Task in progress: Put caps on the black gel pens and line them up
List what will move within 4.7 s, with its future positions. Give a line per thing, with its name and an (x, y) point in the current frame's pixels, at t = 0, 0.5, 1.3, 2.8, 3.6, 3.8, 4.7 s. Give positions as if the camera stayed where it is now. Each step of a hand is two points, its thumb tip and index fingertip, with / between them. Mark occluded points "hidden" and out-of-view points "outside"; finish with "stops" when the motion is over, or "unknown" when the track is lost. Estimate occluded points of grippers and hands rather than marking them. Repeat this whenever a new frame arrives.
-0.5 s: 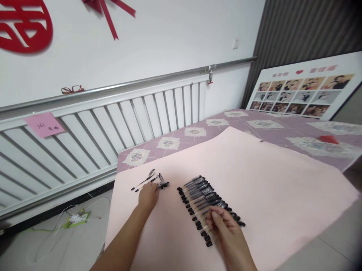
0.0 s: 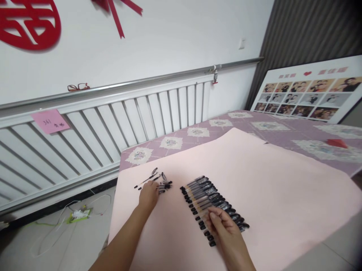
black gel pen: (161, 184) (161, 185) (159, 191) (135, 231) (132, 231) (131, 235) (136, 234)
clear and black pen cap: (162, 190) (162, 191) (161, 191) (168, 232) stops
left hand: (158, 189)/(159, 188) (161, 187)/(159, 186) (161, 194)/(160, 197) (145, 215)/(150, 218) (144, 216)/(152, 221) (144, 220)/(151, 226) (147, 226)/(153, 229)
right hand: (211, 212)/(209, 210) (210, 212)/(207, 211) (206, 212)/(204, 211) (174, 209)/(171, 210) (159, 196)/(161, 199) (157, 206)/(161, 206) (148, 213)/(153, 214)

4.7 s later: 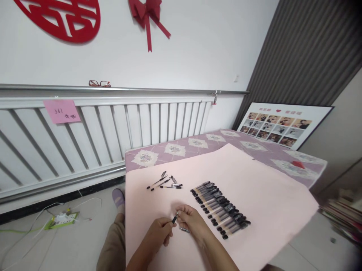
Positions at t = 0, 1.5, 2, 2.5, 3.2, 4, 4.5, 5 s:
black gel pen: (169, 228) (181, 235) (197, 234) (213, 229) (222, 228) (214, 223) (211, 222) (187, 210)
left hand: (172, 223)/(176, 226) (178, 240)/(182, 243) (189, 241)/(195, 238) (197, 235)/(202, 236) (206, 232)/(211, 232) (193, 228)/(197, 230) (191, 227)/(195, 228) (173, 215)/(173, 215)
right hand: (177, 210)/(178, 211) (188, 229)/(192, 242) (201, 231)/(203, 240) (209, 225)/(213, 237) (218, 225)/(213, 224) (215, 220)/(217, 233) (210, 224)/(209, 230) (195, 230)/(193, 227)

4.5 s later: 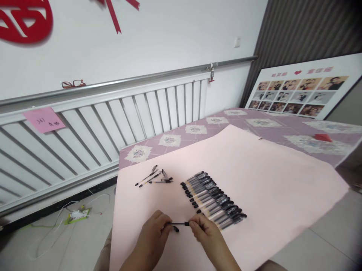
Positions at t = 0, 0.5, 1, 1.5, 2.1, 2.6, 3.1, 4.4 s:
black gel pen: (178, 224) (155, 210) (157, 215) (173, 224) (178, 226) (197, 224) (199, 180) (196, 178)
clear and black pen cap: (175, 228) (172, 226) (186, 217) (193, 223) (189, 227) (206, 217) (204, 176) (203, 174)
left hand: (168, 225)/(173, 226) (149, 213)/(151, 212) (151, 218)/(153, 216) (161, 224)/(164, 224) (165, 227)/(171, 220) (183, 227)/(189, 228) (201, 197)/(202, 198) (159, 185)/(160, 185)
right hand: (190, 221)/(190, 227) (176, 227)/(174, 224) (187, 220)/(184, 218) (194, 223)/(190, 218) (190, 227)/(187, 224) (205, 216)/(204, 209) (237, 212)/(231, 208) (218, 210)/(214, 208)

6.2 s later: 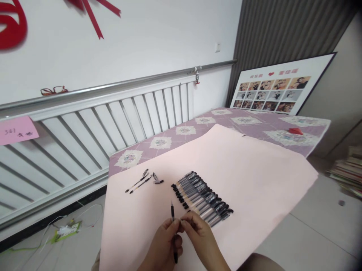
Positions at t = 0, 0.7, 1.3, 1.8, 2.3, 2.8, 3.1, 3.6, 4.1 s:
black gel pen: (174, 233) (172, 225) (173, 223) (172, 223) (171, 222) (172, 222) (173, 223) (173, 222) (176, 222)
left hand: (178, 217)/(179, 222) (176, 224)/(181, 222) (174, 225)/(179, 221) (172, 224)/(178, 222) (170, 223)/(177, 223) (171, 223)/(177, 223) (170, 222)/(178, 223) (170, 222)/(178, 222) (174, 222)/(182, 220)
right hand: (183, 219)/(182, 222) (195, 214)/(194, 213) (188, 219)/(188, 219) (186, 222)/(186, 222) (186, 223)/(185, 225) (186, 222)/(184, 223) (185, 221)/(185, 228) (186, 222)/(184, 220) (185, 221)/(184, 223)

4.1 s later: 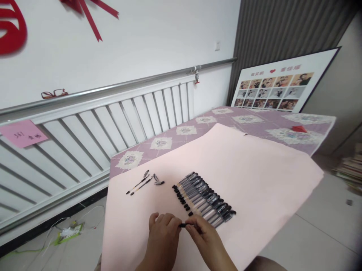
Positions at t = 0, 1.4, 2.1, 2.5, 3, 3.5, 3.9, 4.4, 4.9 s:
black gel pen: (177, 225) (178, 221) (178, 221) (181, 228) (153, 190) (153, 185) (155, 195) (174, 228) (180, 232)
clear and black pen cap: (160, 183) (160, 183) (160, 183) (160, 183) (160, 183) (161, 183) (164, 190) (188, 221) (200, 216)
left hand: (175, 225)/(183, 223) (165, 221)/(169, 223) (166, 222)/(169, 223) (174, 233)/(180, 227) (158, 189)/(160, 187) (157, 185)/(158, 183) (160, 195)/(161, 193) (184, 230)/(185, 226) (181, 233)/(188, 230)
right hand: (186, 224)/(185, 227) (196, 217)/(194, 219) (196, 216)/(198, 226) (194, 218)/(197, 228) (193, 218)/(190, 221) (195, 218)/(192, 221) (191, 218)/(190, 219) (185, 221)/(185, 216) (201, 213)/(198, 204)

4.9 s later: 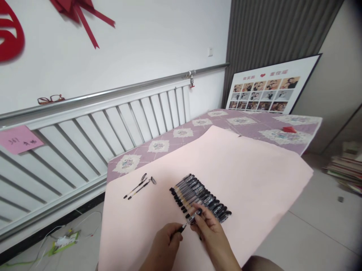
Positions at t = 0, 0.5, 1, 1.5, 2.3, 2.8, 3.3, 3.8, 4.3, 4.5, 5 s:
black gel pen: (176, 233) (176, 231) (177, 231) (176, 231) (181, 230) (179, 229) (184, 223) (181, 183) stops
clear and black pen cap: (195, 216) (188, 220) (187, 220) (185, 220) (190, 219) (188, 218) (195, 215) (188, 178) stops
left hand: (178, 234)/(184, 232) (177, 234)/(182, 223) (174, 237)/(181, 232) (176, 235)/(180, 230) (178, 232)/(183, 234) (176, 236)/(178, 238) (181, 225)/(185, 226) (192, 201)/(193, 202) (191, 197)/(190, 193) (168, 189)/(169, 186) (147, 182)/(144, 182)
right hand: (196, 213)/(194, 205) (189, 219)/(188, 208) (189, 218)/(187, 210) (187, 219)/(186, 210) (190, 217)/(189, 209) (188, 217)/(187, 210) (195, 212)/(195, 205) (217, 207)/(215, 204) (213, 207)/(211, 204) (211, 207)/(210, 204) (204, 207)/(203, 204)

